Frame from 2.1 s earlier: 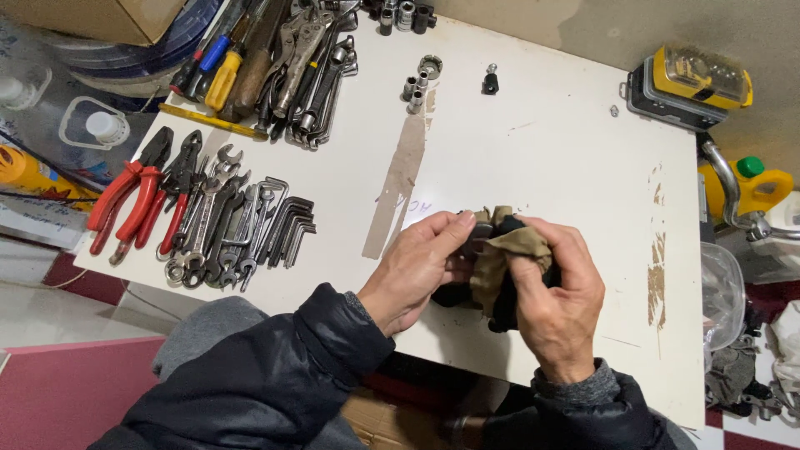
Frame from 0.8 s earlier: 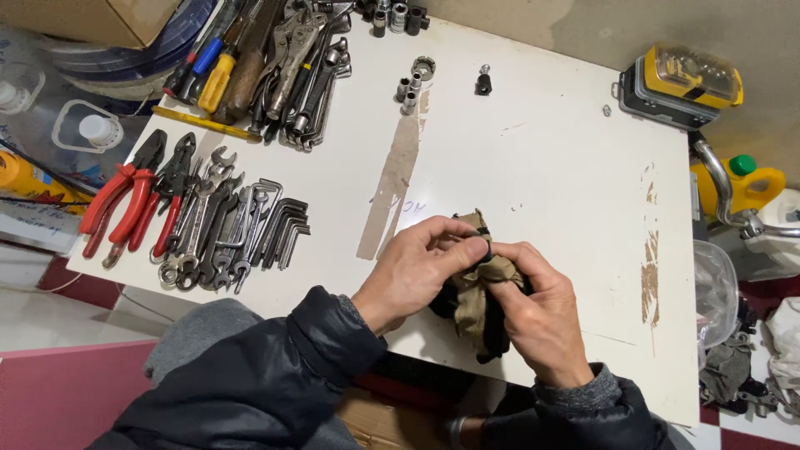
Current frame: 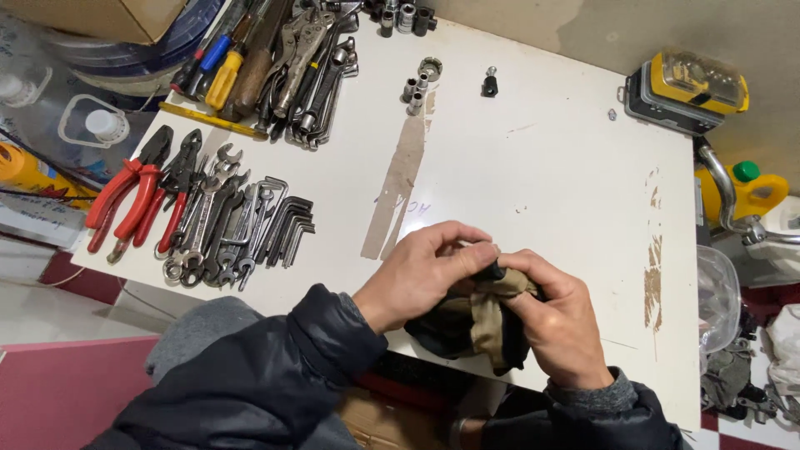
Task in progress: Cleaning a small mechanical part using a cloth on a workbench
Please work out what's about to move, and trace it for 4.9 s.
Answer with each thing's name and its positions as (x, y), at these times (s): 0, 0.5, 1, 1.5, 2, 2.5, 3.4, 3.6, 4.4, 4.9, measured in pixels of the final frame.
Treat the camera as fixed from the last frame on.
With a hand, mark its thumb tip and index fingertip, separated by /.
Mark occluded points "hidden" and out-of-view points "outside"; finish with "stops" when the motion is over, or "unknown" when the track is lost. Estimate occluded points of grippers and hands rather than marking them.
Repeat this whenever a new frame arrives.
tan and black striped cloth: (481, 318) (483, 319) (498, 333) (483, 329) (497, 321) (489, 300) (479, 327) (466, 325) (476, 325) (476, 329)
dark metal ring-shaped part: (488, 265) (488, 264) (495, 263) (480, 270) (482, 240) (463, 233) (482, 247) (470, 267) (478, 254) (478, 253)
left hand: (493, 253)/(493, 250) (498, 250)/(501, 255) (503, 283)/(510, 245) (493, 252)/(488, 265) (496, 255)/(496, 225) (463, 201)/(466, 229) (488, 255)/(498, 235) (484, 249)/(484, 255) (481, 254)/(491, 248) (484, 259)/(493, 251)
right hand: (492, 280)/(482, 265) (502, 292)/(487, 266) (510, 292)/(496, 260) (487, 297)/(473, 269) (517, 274)/(510, 269) (525, 270)/(525, 245) (491, 288)/(473, 255) (479, 290)/(460, 270) (480, 295)/(470, 253) (480, 302)/(465, 263)

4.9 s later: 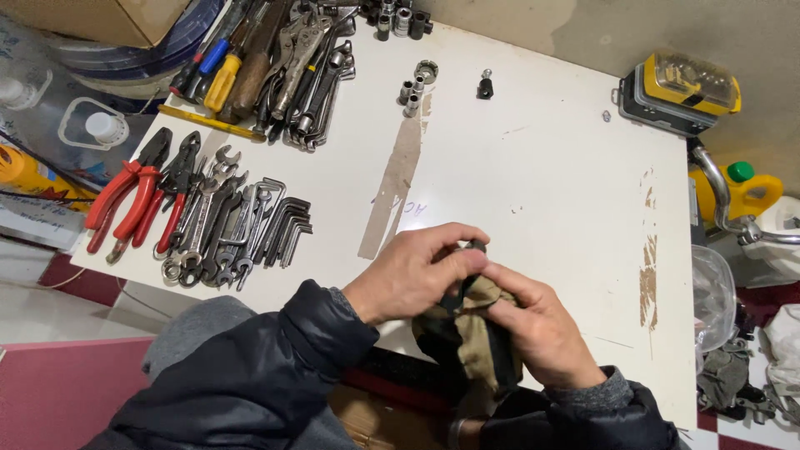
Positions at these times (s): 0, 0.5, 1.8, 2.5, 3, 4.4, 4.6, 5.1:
tan and black striped cloth: (472, 328) (456, 320) (465, 317) (490, 311) (472, 302) (484, 330) (470, 318) (462, 320)
dark metal ring-shaped part: (474, 252) hidden (474, 263) (481, 233) (473, 250) (489, 245) (484, 245) (481, 251)
left hand: (479, 258)/(488, 250) (475, 247)/(474, 275) (485, 237)/(488, 250) (487, 241)/(498, 225) (480, 223)/(477, 254) (494, 262)/(501, 228) (490, 263)/(498, 233) (484, 261)/(497, 242)
right hand: (476, 301)/(462, 263) (507, 297)/(464, 266) (496, 291)/(474, 260) (518, 271)/(507, 250) (496, 267)/(506, 235) (508, 273)/(497, 253) (494, 277)/(489, 256) (472, 283)/(476, 266)

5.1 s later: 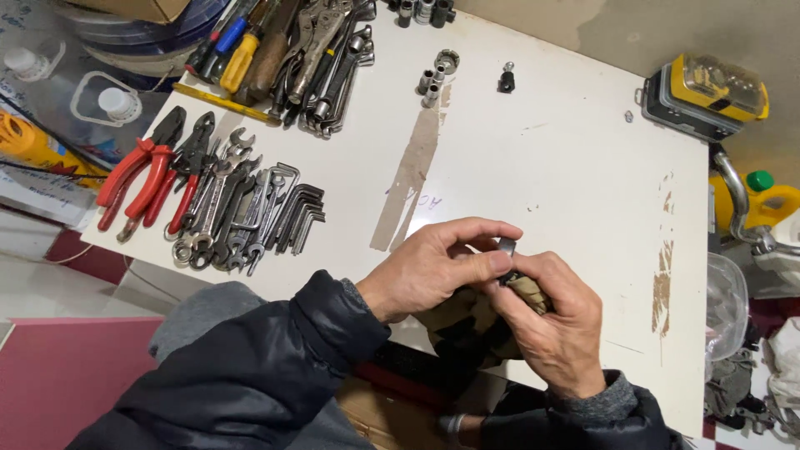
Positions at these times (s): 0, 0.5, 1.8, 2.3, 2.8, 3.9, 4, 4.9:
tan and black striped cloth: (480, 319) (480, 320) (480, 324) (515, 313) (482, 312) (532, 260) (507, 254) (495, 279)
dark metal ring-shaped part: (505, 250) (496, 269) (505, 250) (514, 241) (503, 243) (490, 237) (486, 238) (499, 260)
left hand: (508, 260)/(521, 241) (506, 252)/(512, 253) (520, 268)/(517, 250) (519, 268)/(532, 228) (507, 256)/(516, 229) (485, 205)/(504, 242) (485, 206)/(495, 245) (510, 232)/(507, 266)
right hand: (492, 282)/(497, 265) (502, 293)/(493, 261) (517, 292)/(499, 269) (548, 261)/(538, 241) (525, 273)/(519, 247) (590, 274)/(594, 228) (537, 281)/(534, 233) (512, 271)/(508, 256)

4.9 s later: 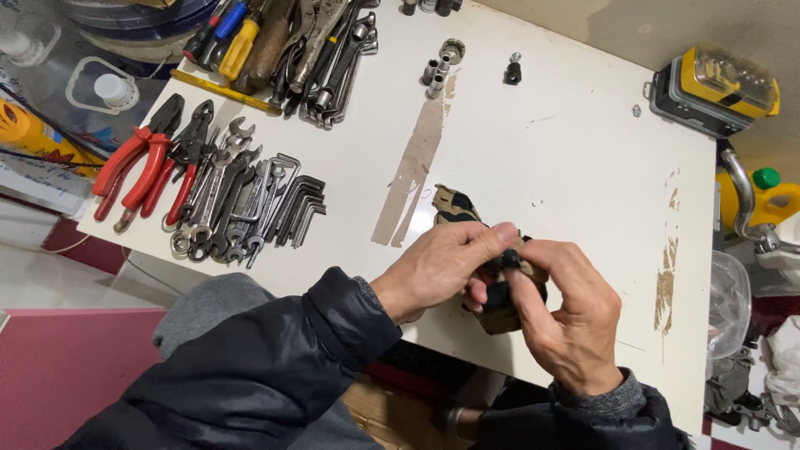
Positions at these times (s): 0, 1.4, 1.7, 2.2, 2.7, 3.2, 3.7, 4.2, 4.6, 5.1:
tan and black striped cloth: (498, 275) (500, 300) (522, 265) (503, 250) (499, 269) (510, 264) (479, 248) (502, 238) (506, 247) (470, 238)
dark metal ring-shaped part: (502, 255) (512, 249) (496, 234) (489, 239) (484, 250) (488, 240) (499, 249) (464, 243) (464, 236) (428, 179)
left hand: (514, 227)/(510, 261) (525, 265)/(525, 246) (497, 217)/(509, 214) (502, 212)/(508, 253) (502, 218)/(496, 260) (502, 209)/(497, 248) (506, 227)/(498, 262) (474, 218)/(479, 231) (497, 242)/(499, 250) (464, 179)/(473, 179)
right hand: (515, 267)/(512, 252) (526, 263)/(530, 254) (567, 239)/(571, 220) (506, 252)/(503, 216) (511, 263)/(505, 239) (532, 238)/(543, 227) (501, 258)/(504, 242) (546, 220)/(538, 206) (547, 224)/(544, 203) (485, 286)/(483, 276)

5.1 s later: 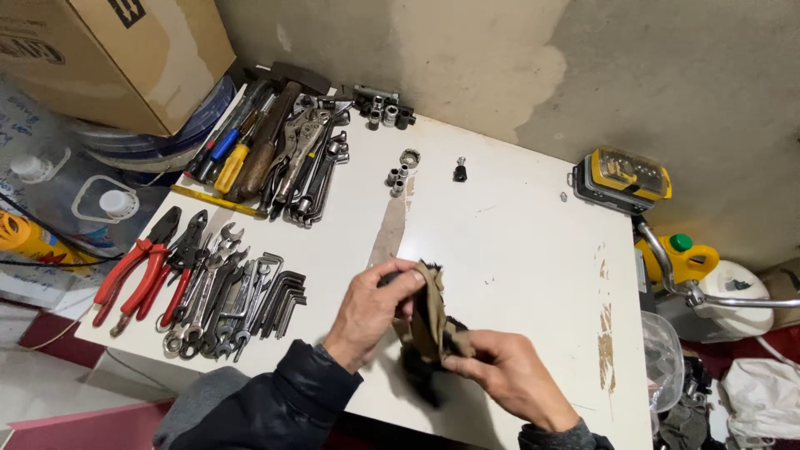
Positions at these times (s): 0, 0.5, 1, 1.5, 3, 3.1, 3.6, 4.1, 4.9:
tan and black striped cloth: (428, 325) (445, 295) (460, 285) (484, 321) (449, 320) (441, 313) (441, 310) (473, 304) (391, 305)
dark metal ring-shaped part: (389, 280) (328, 247) (264, 225) (352, 250) (357, 261) (350, 259) (347, 252) (361, 261) (422, 326)
left hand: (418, 279)/(426, 277) (326, 217)/(336, 216) (258, 193)/(265, 203) (384, 244)/(385, 239) (389, 244)/(391, 238) (381, 236)/(384, 235) (374, 230)/(379, 235) (388, 249)/(386, 247) (438, 280)/(456, 323)
right hand: (445, 365)/(443, 355) (553, 301)/(528, 287) (670, 300)/(657, 265) (580, 312)/(597, 296) (485, 353)/(486, 345) (508, 342)/(506, 335) (506, 335)/(505, 312) (567, 304)/(558, 298) (428, 344)/(425, 334)

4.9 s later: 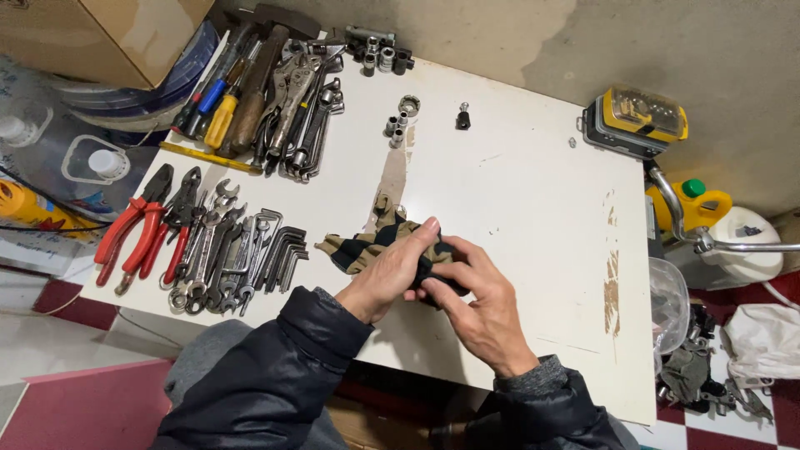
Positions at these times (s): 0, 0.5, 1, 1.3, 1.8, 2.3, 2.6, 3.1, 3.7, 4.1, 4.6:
dark metal ring-shaped part: (422, 265) (449, 268) (437, 262) (447, 262) (451, 259) (450, 255) (448, 268) (452, 258) (451, 263) (452, 267) (452, 258)
left hand: (438, 217)/(457, 261) (453, 254)/(470, 269) (445, 236)/(445, 272) (452, 250)/(456, 254) (458, 269)/(455, 259) (456, 264)/(458, 253) (452, 250)/(454, 271) (456, 259)/(459, 252) (459, 278)/(465, 262) (458, 259)/(461, 272) (458, 261)/(456, 264)
right hand: (429, 282)/(426, 274) (463, 266)/(461, 255) (458, 271)/(460, 249) (456, 270)/(457, 258) (455, 274)/(451, 272) (457, 269)/(455, 257) (464, 271)/(455, 260) (462, 271)/(459, 261) (457, 277)/(457, 263) (458, 273)/(457, 268) (455, 269)/(457, 262)

